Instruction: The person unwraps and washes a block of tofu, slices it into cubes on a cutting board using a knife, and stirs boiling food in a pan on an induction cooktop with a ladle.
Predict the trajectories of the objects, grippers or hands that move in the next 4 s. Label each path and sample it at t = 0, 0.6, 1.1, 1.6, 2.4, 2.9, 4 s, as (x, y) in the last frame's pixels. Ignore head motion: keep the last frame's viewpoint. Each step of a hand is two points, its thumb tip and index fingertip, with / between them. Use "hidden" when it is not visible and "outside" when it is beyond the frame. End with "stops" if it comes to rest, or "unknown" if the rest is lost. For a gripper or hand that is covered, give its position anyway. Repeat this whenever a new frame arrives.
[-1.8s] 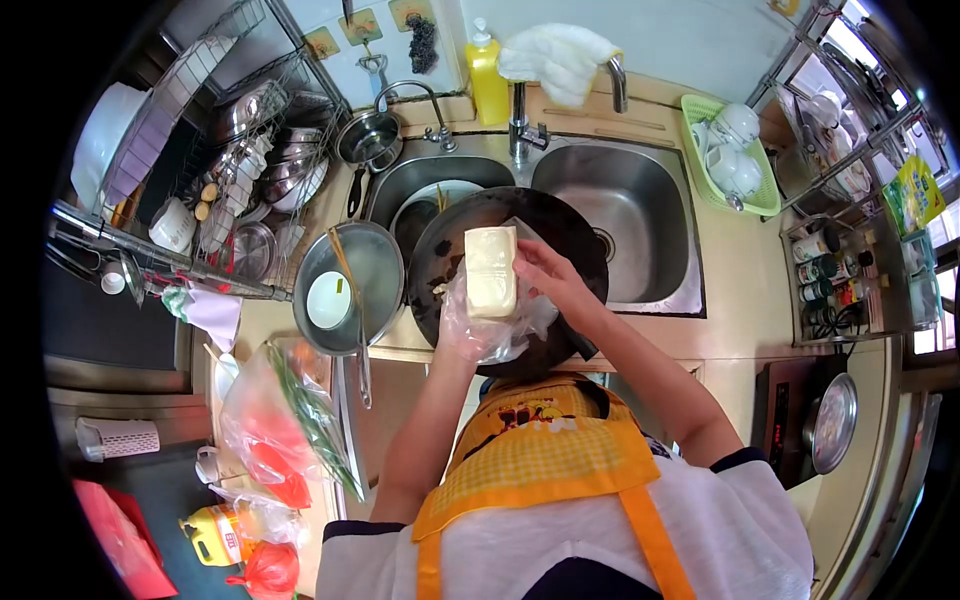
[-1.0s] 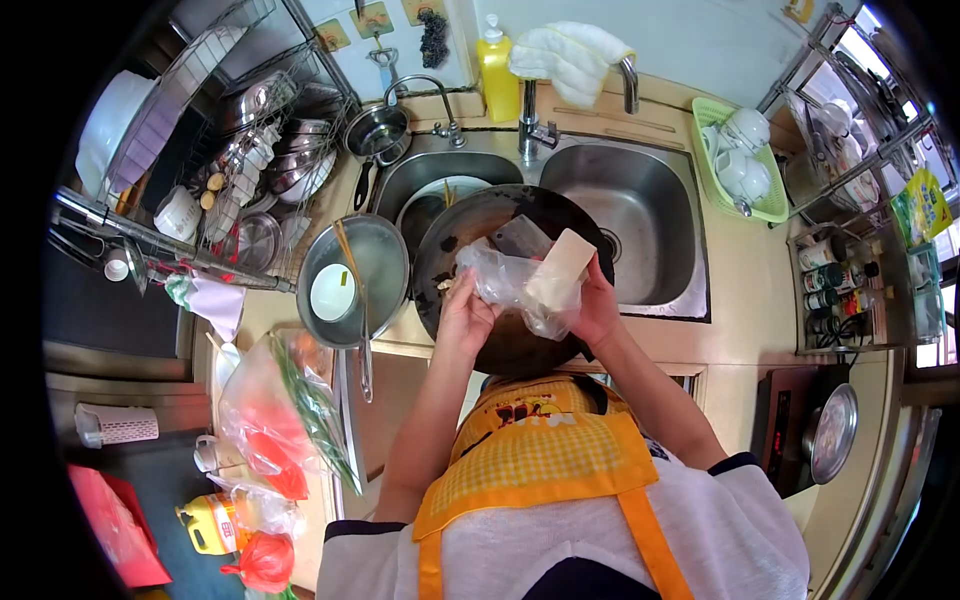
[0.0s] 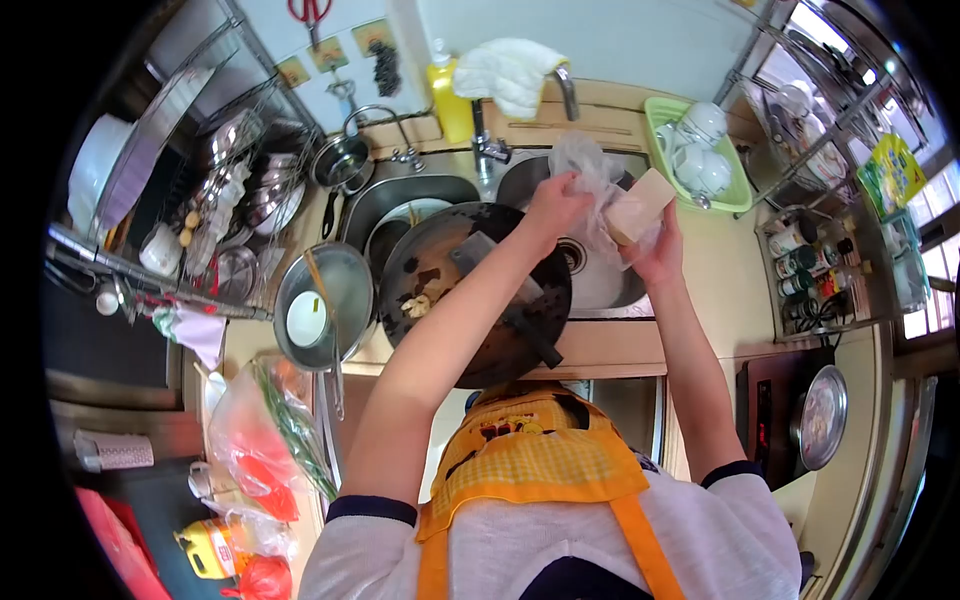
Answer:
white tofu block: (639, 207) (667, 238) (678, 224) (644, 221) (572, 210) (582, 224) (571, 172)
clear plastic tofu bag: (590, 183) (633, 189) (593, 167) (559, 136) (269, 551) (261, 553) hidden
left hand: (592, 198)/(592, 181) (591, 168)/(608, 161) (542, 178)/(552, 158) (518, 155)/(514, 127) (287, 583)/(287, 577) (234, 496)/(218, 514) (537, 163)/(522, 134)
right hand: (675, 199)/(634, 184) (700, 239)/(667, 222) (706, 233)/(684, 211) (672, 224)/(645, 206) (602, 205)/(567, 194) (613, 215)/(575, 206) (594, 163)/(565, 163)

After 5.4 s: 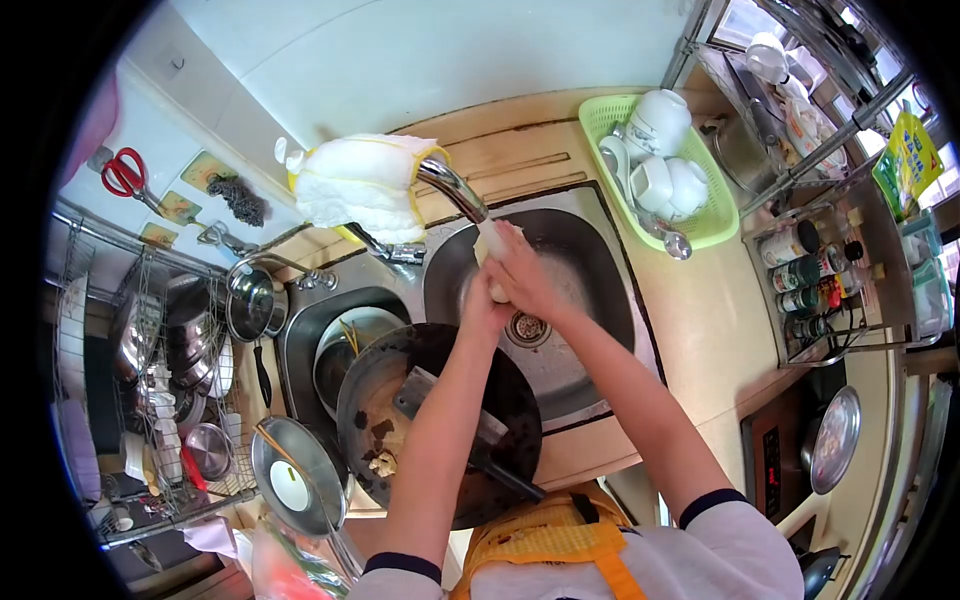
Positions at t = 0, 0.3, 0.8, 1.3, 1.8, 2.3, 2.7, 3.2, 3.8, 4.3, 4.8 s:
white tofu block: (490, 258) (510, 287) (496, 279) (492, 244) (504, 248) (494, 265) (507, 253) (503, 269) (527, 293) (520, 329) (386, 391)
left hand: (491, 254)/(508, 250) (493, 266)/(510, 261) (487, 258)/(497, 247) (473, 233)/(492, 223) (488, 239)/(500, 228) (470, 258)/(493, 252) (522, 277)/(478, 248) (425, 273)/(425, 268) (401, 286)/(405, 275) (480, 321)/(459, 301) (376, 388)/(379, 369)
right hand: (488, 267)/(490, 233) (483, 255)/(487, 247) (483, 257)/(484, 233) (497, 277)/(504, 234) (532, 244)/(532, 235) (516, 261)/(509, 254) (518, 251)/(494, 252) (500, 260)/(498, 264) (521, 282)/(523, 284) (512, 321)/(519, 315) (433, 355)/(423, 349)

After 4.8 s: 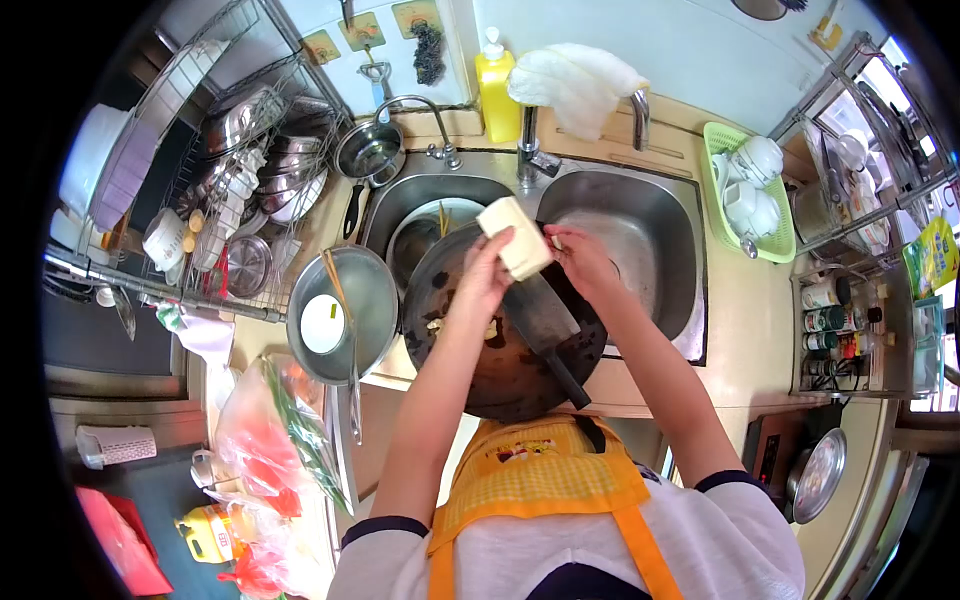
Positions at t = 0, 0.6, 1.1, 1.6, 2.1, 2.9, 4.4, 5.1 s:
white tofu block: (514, 238) (440, 291) (509, 331) (529, 320) (528, 321) (528, 321) (529, 321) (517, 339)
cleaver with black handle: (543, 324) (529, 297) (568, 292) (604, 264) (589, 282) (557, 316) (558, 326) (564, 327)
left hand: (510, 230)/(507, 225) (436, 283)/(435, 276) (510, 325)/(511, 315) (520, 308)/(514, 286) (487, 338)/(492, 323) (504, 329)/(497, 321) (522, 345)/(502, 312) (529, 360)/(506, 337)
right hand: (556, 235)/(546, 229) (521, 338)/(518, 300) (584, 356)/(591, 318) (626, 335)/(630, 321) (627, 338)/(634, 334) (606, 359)/(613, 349) (605, 364)/(612, 356) (612, 379)/(622, 375)

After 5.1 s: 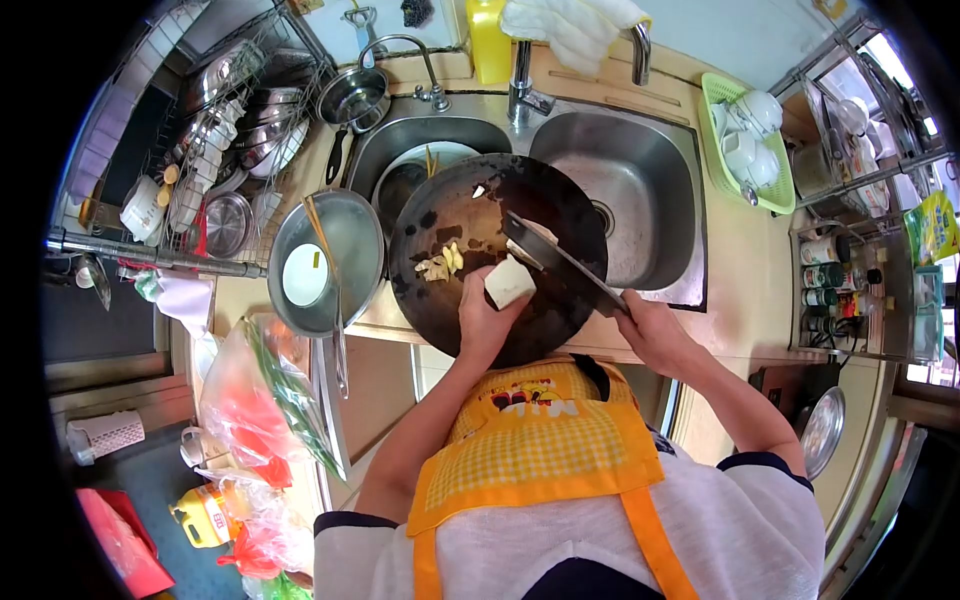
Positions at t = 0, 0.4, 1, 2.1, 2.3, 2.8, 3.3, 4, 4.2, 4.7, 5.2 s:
white tofu block: (513, 276) (520, 267) (523, 265) (519, 268) (519, 268) (514, 273) (504, 299) stops
cleaver with black handle: (562, 264) (553, 283) (543, 292) (536, 295) (537, 296) (536, 301) (539, 293) (529, 310) (524, 317) (516, 319) (516, 324)
left hand: (526, 299)/(501, 274) (525, 300)/(497, 272) (519, 301)/(496, 276) (514, 305)/(491, 282) (513, 305)/(492, 282) (503, 311)/(477, 283) (500, 306)/(483, 287) (481, 314)/(470, 309) (476, 314)/(465, 303) stops
right hand: (618, 316)/(628, 312) (603, 337)/(611, 332) (592, 350)/(598, 343) (588, 351)/(595, 347) (583, 344)/(590, 340) (587, 342)/(595, 339) (590, 342)/(598, 333) (582, 356)/(593, 348) (579, 365)/(587, 354) (565, 373)/(576, 367) (569, 374)/(576, 367)

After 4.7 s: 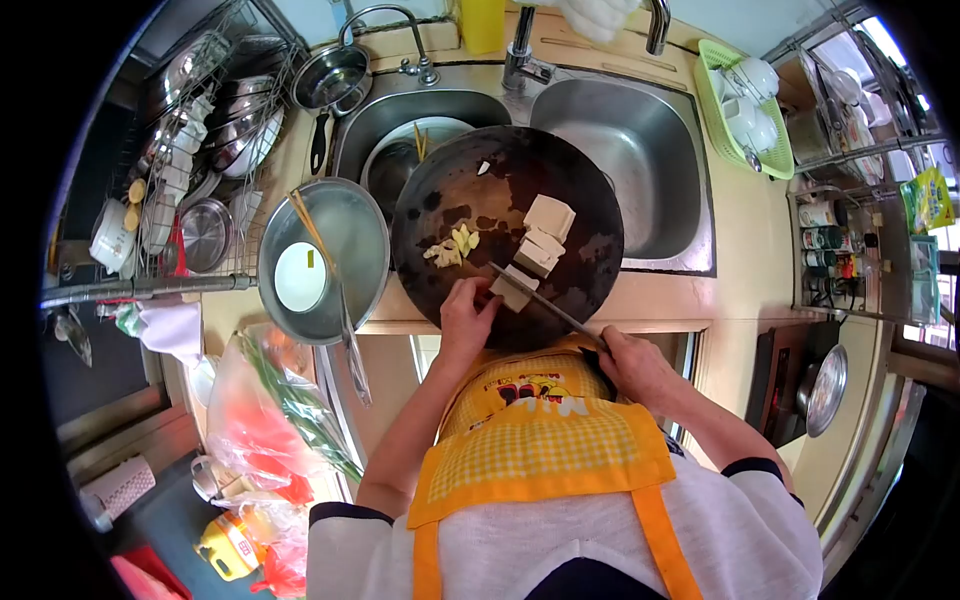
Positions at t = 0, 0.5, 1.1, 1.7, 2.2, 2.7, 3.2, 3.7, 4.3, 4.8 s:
cleaver with black handle: (545, 301) (541, 305) (579, 285) (592, 290) (599, 289) (589, 295) (571, 300) (549, 305) (544, 307) (540, 309)
left hand: (498, 298)/(488, 283) (500, 300)/(490, 285) (532, 302)/(498, 272) (533, 303)/(513, 270) (527, 309)/(511, 262) (533, 307)/(509, 268) (521, 313)/(500, 275) (512, 313)/(492, 288) (511, 320)/(487, 291) (506, 316)/(487, 297)
right hand: (601, 353)/(611, 345) (601, 353)/(607, 345) (628, 350)/(637, 342) (638, 352)/(648, 347) (644, 350)/(653, 350) (641, 350)/(649, 348) (625, 350)/(634, 343) (601, 356)/(611, 348) (610, 362)/(610, 349) (607, 361)/(607, 349)

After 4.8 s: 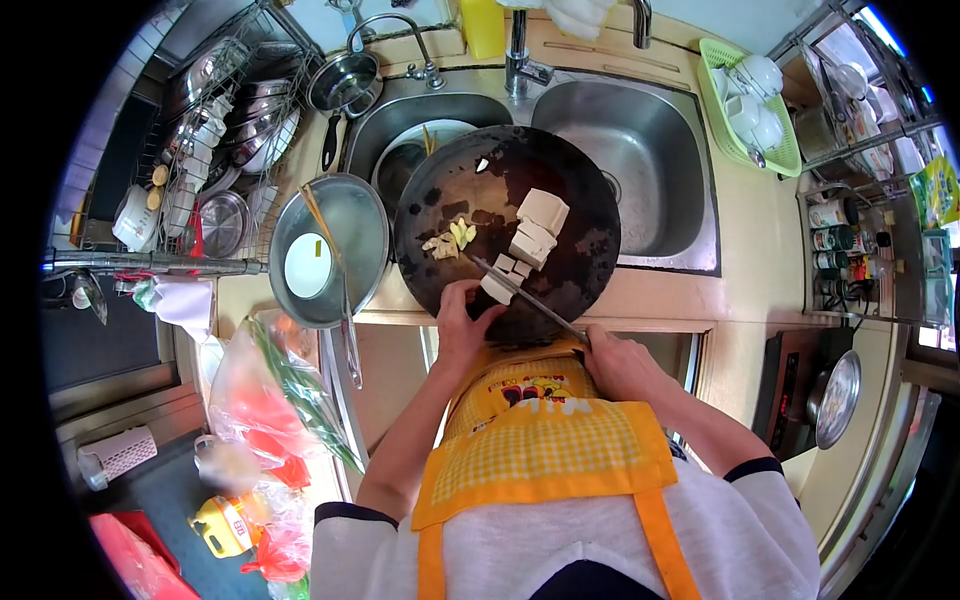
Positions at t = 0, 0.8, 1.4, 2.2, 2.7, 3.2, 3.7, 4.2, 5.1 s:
white tofu block: (511, 268) (526, 249) (538, 233) (497, 229) (442, 279) (504, 294) (508, 280) stops
cleaver with black handle: (526, 297) (542, 316) (561, 336) (545, 343) (537, 304) (550, 283) (551, 284) (543, 277) (521, 293)
left hand: (498, 307)/(478, 286) (469, 281)/(463, 274) (549, 260)/(518, 216) (506, 225)/(484, 205) (440, 268)/(431, 258) (514, 272)/(492, 279) (511, 306)/(492, 259) (515, 305)/(480, 256) (506, 309)/(478, 286)
right hand: (593, 352)/(595, 340) (611, 363)/(615, 337) (625, 380)/(634, 358) (607, 378)/(607, 357) (594, 341)/(598, 324) (598, 334)/(601, 325) (598, 336)/(607, 331) (598, 333)/(606, 322) (595, 350)/(595, 333)

